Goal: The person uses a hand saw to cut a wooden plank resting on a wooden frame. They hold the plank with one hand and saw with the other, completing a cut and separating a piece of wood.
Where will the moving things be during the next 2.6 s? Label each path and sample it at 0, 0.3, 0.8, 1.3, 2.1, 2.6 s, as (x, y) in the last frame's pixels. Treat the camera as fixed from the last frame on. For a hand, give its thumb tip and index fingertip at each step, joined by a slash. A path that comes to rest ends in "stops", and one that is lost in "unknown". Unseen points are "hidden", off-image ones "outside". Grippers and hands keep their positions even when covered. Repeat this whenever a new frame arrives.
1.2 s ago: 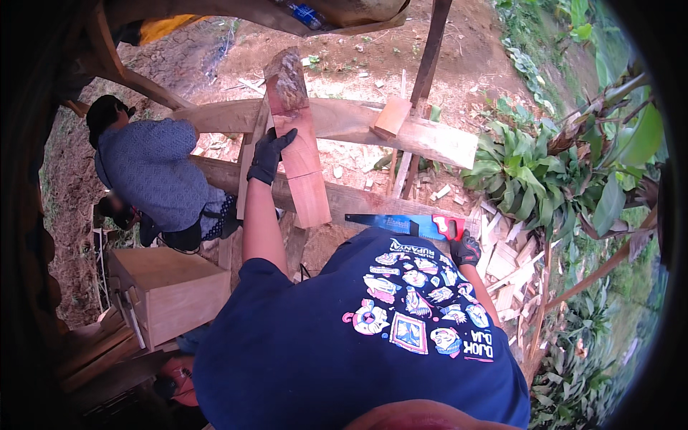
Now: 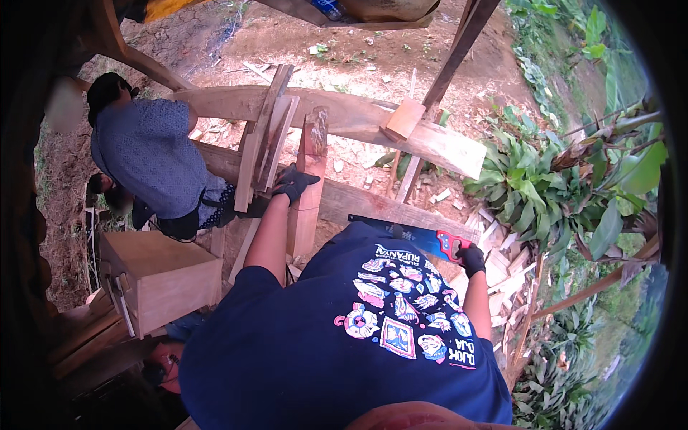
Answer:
reddish wooden plank with bark end: (308, 183) (322, 173) (337, 165) (344, 152) (324, 192) (321, 194)
hand saw with red handle: (419, 238) (422, 249) (429, 224) (374, 164) (363, 148) (318, 135)
left hand: (317, 180)/(296, 166) (330, 167)/(315, 162) (340, 169)/(332, 164) (351, 159)/(338, 155) (344, 166)/(337, 160) (344, 162)/(333, 157)
right hand: (457, 253)/(461, 247) (455, 269)/(458, 262) (471, 254)/(468, 247) (407, 176)/(411, 166) (391, 165)/(395, 160) (347, 146)/(346, 139)

